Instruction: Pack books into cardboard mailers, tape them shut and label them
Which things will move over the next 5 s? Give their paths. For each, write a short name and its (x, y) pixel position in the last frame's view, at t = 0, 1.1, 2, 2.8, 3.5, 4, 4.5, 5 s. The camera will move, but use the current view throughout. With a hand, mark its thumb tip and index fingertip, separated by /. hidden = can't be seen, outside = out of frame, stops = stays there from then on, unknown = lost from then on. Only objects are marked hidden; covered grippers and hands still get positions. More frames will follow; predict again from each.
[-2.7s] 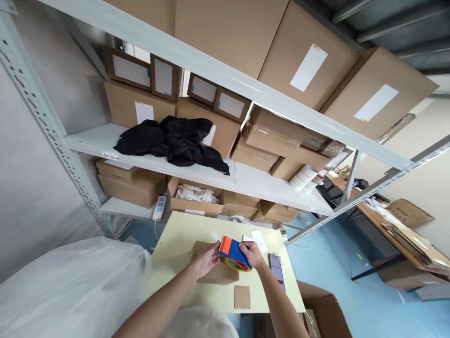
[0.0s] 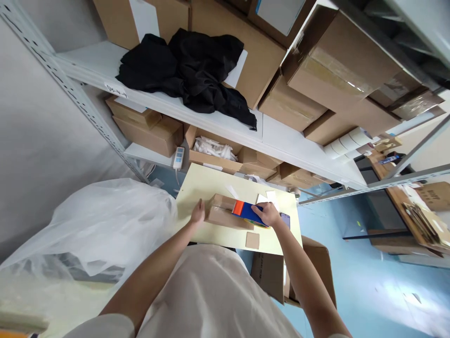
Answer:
blue and orange tape dispenser: (248, 212) (265, 218) (276, 220) (267, 222) stops
left hand: (213, 202)/(208, 196) (251, 229)/(254, 203) (256, 226)/(256, 220) (214, 217)/(203, 198) (216, 207)/(211, 199) (213, 205)/(209, 206) (236, 211)/(235, 193) (255, 210)/(256, 196)
right hand: (252, 205)/(255, 213) (267, 213)/(266, 218) (261, 217)/(259, 216) (263, 228)/(265, 219) (250, 213)/(248, 208) (245, 213)/(245, 213) (263, 227)/(268, 221) (270, 227)/(268, 225)

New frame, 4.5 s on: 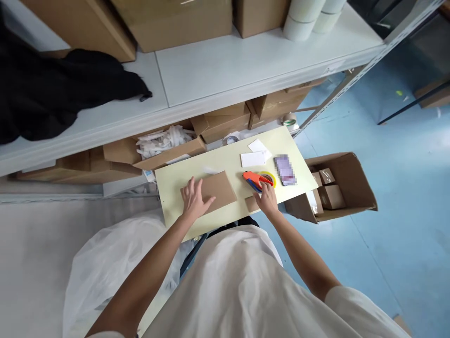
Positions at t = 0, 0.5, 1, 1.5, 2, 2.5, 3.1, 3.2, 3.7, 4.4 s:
blue and orange tape dispenser: (259, 181) (261, 178) (259, 188) (255, 188) (256, 182) (257, 210) (248, 213) (248, 213) (247, 206) (240, 177)
left hand: (213, 197)/(202, 180) (234, 183)/(229, 166) (260, 174)/(256, 173) (254, 170)/(251, 175) (251, 169)/(247, 172) (234, 182)/(233, 179) (230, 185)/(228, 180) (227, 181)/(226, 177) (222, 192)/(226, 186) (222, 190)/(223, 167)
right hand: (254, 191)/(258, 181) (262, 185)/(262, 183) (270, 187)/(263, 188) (266, 187)/(259, 190) (263, 179)/(260, 188) (260, 200)/(255, 210) (251, 203)/(247, 213) (251, 203)/(248, 214) (252, 196)/(246, 205) (242, 177)/(242, 168)

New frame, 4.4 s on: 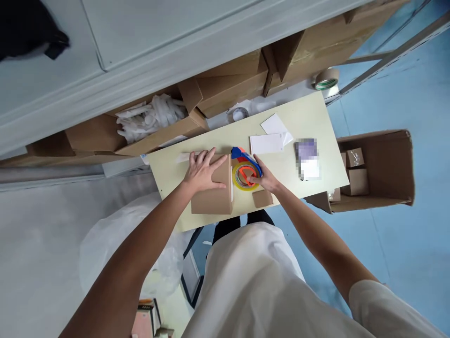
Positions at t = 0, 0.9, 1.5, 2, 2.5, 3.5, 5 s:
blue and orange tape dispenser: (246, 170) (256, 199) (248, 174) (249, 201) (234, 166) hidden hidden
brown cardboard mailer box: (212, 184) (209, 181) (204, 182) (207, 184) (199, 184) (197, 188) (198, 193)
left hand: (224, 187)/(225, 157) (210, 175)/(187, 155) (214, 188)/(208, 159) (214, 184)/(197, 159) (210, 200)/(204, 166) (210, 199)/(182, 178) (220, 207)/(217, 172)
right hand: (249, 173)/(250, 157) (260, 210)/(260, 189) (256, 183)/(251, 164) (253, 213)/(256, 192) (241, 173)/(236, 155) unknown

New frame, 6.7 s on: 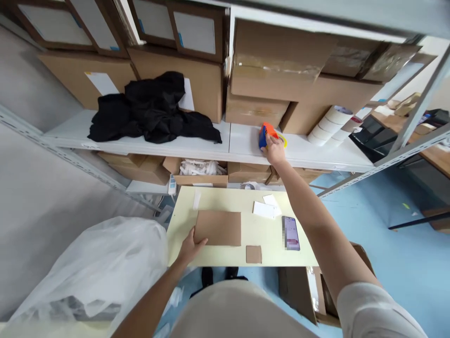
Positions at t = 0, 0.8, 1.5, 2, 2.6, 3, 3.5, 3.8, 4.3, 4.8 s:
brown cardboard mailer box: (218, 228) (223, 228) (227, 223) stops
white shipping label: (264, 210) (264, 210) (264, 210) (264, 210) (264, 212) (266, 207) (258, 202) (259, 206) (258, 209) (252, 206)
left hand: (206, 238)/(197, 225) (201, 242)/(200, 233) (210, 232)/(211, 217) (221, 235)/(220, 220) (244, 218)/(242, 208) (261, 206)/(255, 197) (255, 197)/(257, 191) (268, 204)/(265, 208) (266, 205)/(260, 208) (262, 202)/(257, 206)
right hand: (266, 149)/(268, 133) (239, 241)/(238, 232) (246, 232)/(250, 220) (242, 231)/(243, 217) (269, 220)/(263, 215) (272, 214)/(267, 215) (270, 206)/(266, 207) stops

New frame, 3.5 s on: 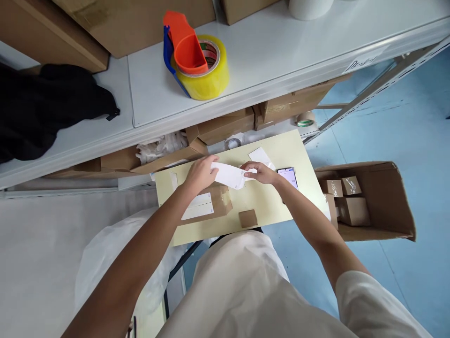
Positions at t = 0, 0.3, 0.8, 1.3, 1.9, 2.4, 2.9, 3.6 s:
white shipping label: (228, 176) (230, 181) (231, 183) (226, 180) (219, 181) (182, 218) (154, 253) (140, 278)
left hand: (220, 171)/(223, 159) (241, 175)/(241, 178) (241, 174)/(234, 180) (238, 170)/(233, 175) (223, 166)/(221, 172) (167, 241)/(175, 230) (134, 283)/(148, 266) (129, 303)/(144, 288)
right hand: (245, 176)/(243, 175) (243, 178)/(243, 179) (245, 177)/(246, 179) (248, 176)/(247, 174) (242, 183)/(238, 165) (184, 234)/(181, 218) (157, 274)/(152, 266) (129, 305)/(138, 288)

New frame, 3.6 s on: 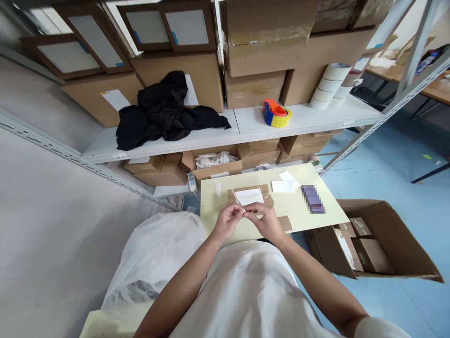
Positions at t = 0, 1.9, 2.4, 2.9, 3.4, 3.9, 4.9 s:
white shipping label: (245, 201) (263, 189) (257, 188) (256, 203) (248, 194) stops
left hand: (245, 209)/(243, 212) (222, 160)/(221, 166) (245, 193)/(244, 195) (241, 203)/(242, 206) (237, 195)/(236, 193) (231, 194)/(228, 191) (233, 201)/(222, 193)
right hand: (243, 211)/(241, 210) (272, 193)/(271, 196) (272, 193)/(273, 184) (269, 194)/(270, 199) (261, 190)/(262, 185) (263, 189)/(264, 185) (261, 201)/(261, 190)

